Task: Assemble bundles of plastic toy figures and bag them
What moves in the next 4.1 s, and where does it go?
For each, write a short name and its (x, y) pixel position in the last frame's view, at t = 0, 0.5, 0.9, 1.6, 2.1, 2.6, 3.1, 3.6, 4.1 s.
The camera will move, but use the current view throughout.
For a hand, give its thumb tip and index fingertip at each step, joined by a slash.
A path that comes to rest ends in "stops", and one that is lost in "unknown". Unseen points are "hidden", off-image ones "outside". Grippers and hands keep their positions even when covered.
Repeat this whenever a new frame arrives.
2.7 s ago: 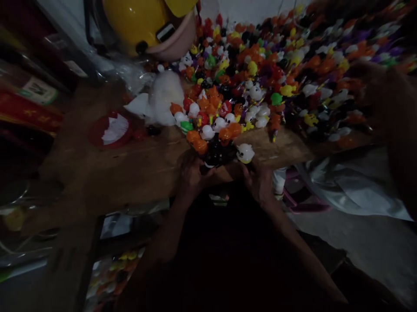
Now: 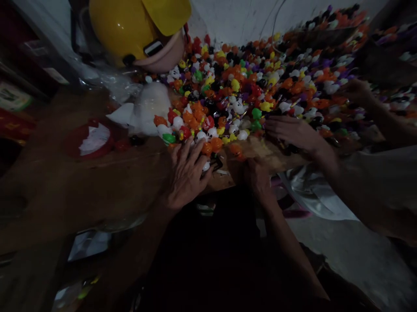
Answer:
orange pumpkin toy figure: (236, 151) (232, 152) (218, 154) (223, 157) (225, 161) (222, 167) (214, 154) stops
left hand: (210, 166)/(209, 160) (207, 164)/(208, 160) (206, 164)/(207, 160) (205, 164)/(205, 160) (204, 162)/(205, 160) (204, 163)/(206, 160) (208, 164)/(209, 151) (218, 162)/(222, 153) (211, 163)/(217, 146)
right hand: (246, 164)/(242, 162) (223, 165)/(222, 163) (212, 166)/(211, 165) (211, 166)/(213, 168) (214, 168)/(215, 168) (213, 172)/(217, 179) (210, 168)/(207, 168) (208, 170)/(204, 169) (259, 146)/(263, 145)

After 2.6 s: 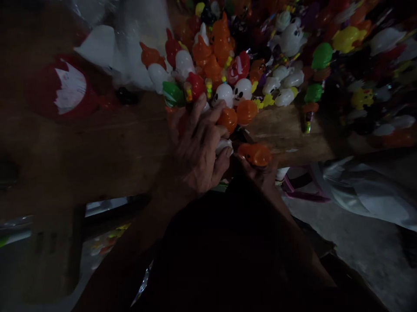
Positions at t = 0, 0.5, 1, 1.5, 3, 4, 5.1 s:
bundle of colorful toy figures: (202, 100) (207, 92) (215, 92) (210, 93) (215, 92) (215, 103) (210, 100)
orange pumpkin toy figure: (256, 155) (251, 135) (254, 138) (256, 139) (256, 139) (244, 137) (244, 137)
green toy figure: (319, 69) (319, 69) (319, 69) (319, 73) (270, 124) (262, 124) hidden
left hand: (229, 146)/(229, 140) (236, 150)/(240, 127) (249, 144)/(257, 129) (238, 146)/(254, 117) (248, 141)/(248, 131) unknown
right hand: (234, 153)/(238, 161) (232, 150)/(227, 147) (228, 150)/(222, 147) (310, 119)/(315, 117) (247, 140)/(246, 139) (275, 86)/(257, 64) (199, 85)/(208, 101)

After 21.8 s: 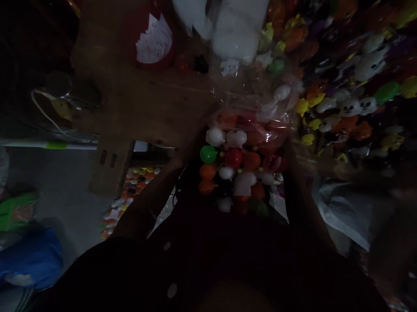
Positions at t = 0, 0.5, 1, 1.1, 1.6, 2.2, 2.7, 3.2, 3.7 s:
bundle of colorful toy figures: hidden hidden hidden (241, 148) (240, 140) (241, 132) (242, 137) (251, 133) (260, 137)
white skull toy figure: hidden hidden hidden (230, 189) (229, 184) (229, 176) (231, 179) (237, 175) (241, 177)
small white paper label: (244, 184) (244, 184) (244, 184) (244, 184) (246, 158) (241, 153) (247, 133) (251, 130) (253, 135)
clear plastic bag: hidden hidden hidden (250, 95) (252, 90) (256, 86) (264, 87) (273, 84) (280, 88)

